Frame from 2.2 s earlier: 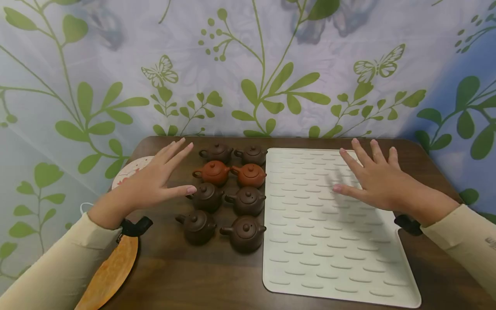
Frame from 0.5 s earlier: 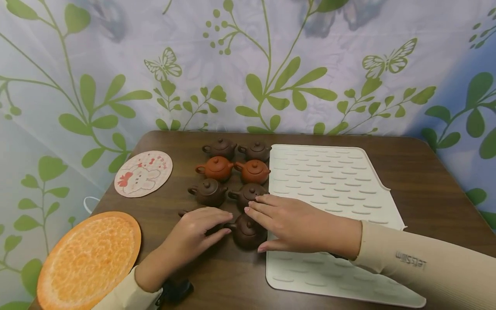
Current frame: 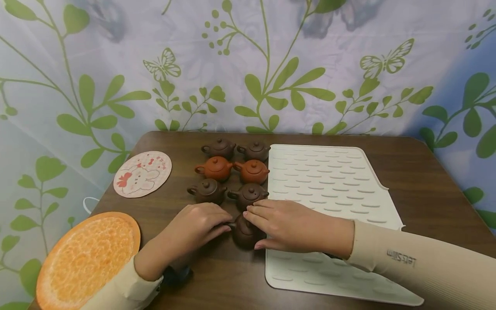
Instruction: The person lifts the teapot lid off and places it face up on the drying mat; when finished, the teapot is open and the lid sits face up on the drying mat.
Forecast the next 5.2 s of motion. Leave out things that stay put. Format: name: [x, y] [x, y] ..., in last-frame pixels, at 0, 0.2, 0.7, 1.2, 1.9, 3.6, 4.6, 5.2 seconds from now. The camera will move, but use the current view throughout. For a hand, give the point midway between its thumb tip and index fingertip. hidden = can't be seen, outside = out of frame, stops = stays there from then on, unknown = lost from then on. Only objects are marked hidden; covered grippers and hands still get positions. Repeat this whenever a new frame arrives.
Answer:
dark brown teapot lid: [246, 226] [246, 226] [246, 226] [247, 224] [248, 224] [271, 200] [285, 197] [296, 180]
right hand: [253, 231] [253, 228] [251, 224] [250, 225] [250, 226] [277, 201] [286, 194] [297, 183]

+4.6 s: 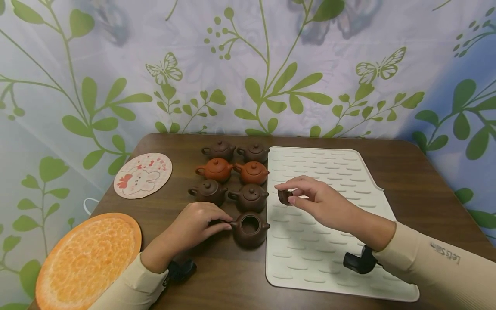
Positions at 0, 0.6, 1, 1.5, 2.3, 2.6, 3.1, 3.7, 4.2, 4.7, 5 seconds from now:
dark brown teapot lid: [284, 197] [294, 181] [305, 179] [321, 185] [353, 200] [365, 211] [365, 232] [366, 235] stops
right hand: [285, 195] [295, 184] [305, 182] [319, 186] [356, 200] [368, 212] [368, 233] [370, 238] [371, 236] [361, 217] [343, 205]

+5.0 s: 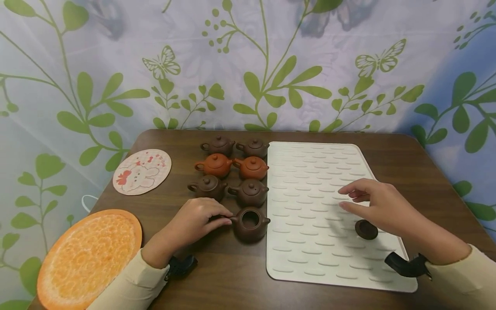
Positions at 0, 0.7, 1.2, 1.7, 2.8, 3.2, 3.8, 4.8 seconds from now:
left hand: [235, 221] [235, 220] [239, 209] [241, 184] [240, 191] stops
right hand: [343, 199] [293, 190] [274, 184] [260, 182] [253, 188] [253, 187] [252, 187] [252, 183]

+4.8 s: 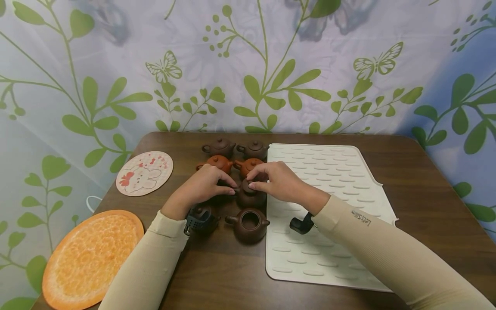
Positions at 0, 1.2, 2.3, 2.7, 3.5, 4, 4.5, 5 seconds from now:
dark brown teapot lid: [251, 185] [275, 169] [302, 164] [312, 168] [342, 192] [356, 197] stops
right hand: [252, 184] [277, 168] [304, 168] [314, 172] [344, 195] [358, 199] [357, 201] [359, 197]

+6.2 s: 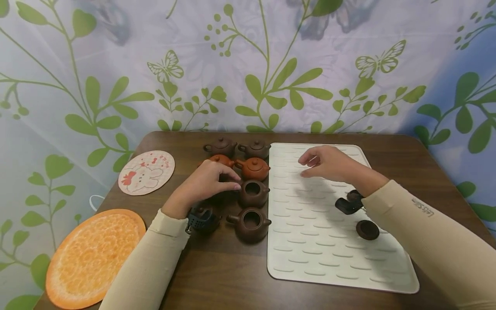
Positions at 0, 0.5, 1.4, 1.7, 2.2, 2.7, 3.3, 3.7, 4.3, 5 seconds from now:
orange-red teapot lid: [255, 164] [255, 164] [255, 164] [255, 164] [254, 163] [254, 163] [254, 163] [254, 163] [259, 157] [266, 151]
left hand: [243, 186] [243, 162] stops
right hand: [304, 170] [275, 162] [258, 161] [256, 162] [256, 162] [257, 162] [257, 162] [258, 160] [264, 155] [269, 147]

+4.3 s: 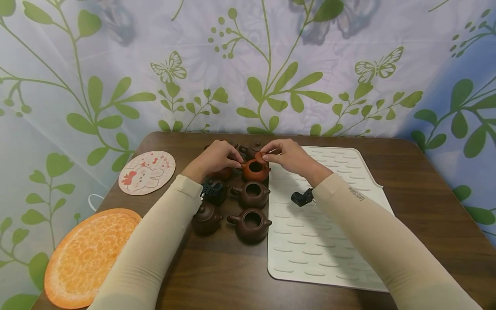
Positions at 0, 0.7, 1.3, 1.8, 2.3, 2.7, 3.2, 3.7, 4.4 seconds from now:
orange-red teapot lid: [260, 158] [267, 152] [276, 148] [292, 149] [321, 153] [337, 161] [343, 168] [348, 176] [349, 183]
right hand: [265, 155] [270, 148] [276, 149] [293, 152] [322, 154] [337, 162] [346, 169] [351, 178] [352, 182]

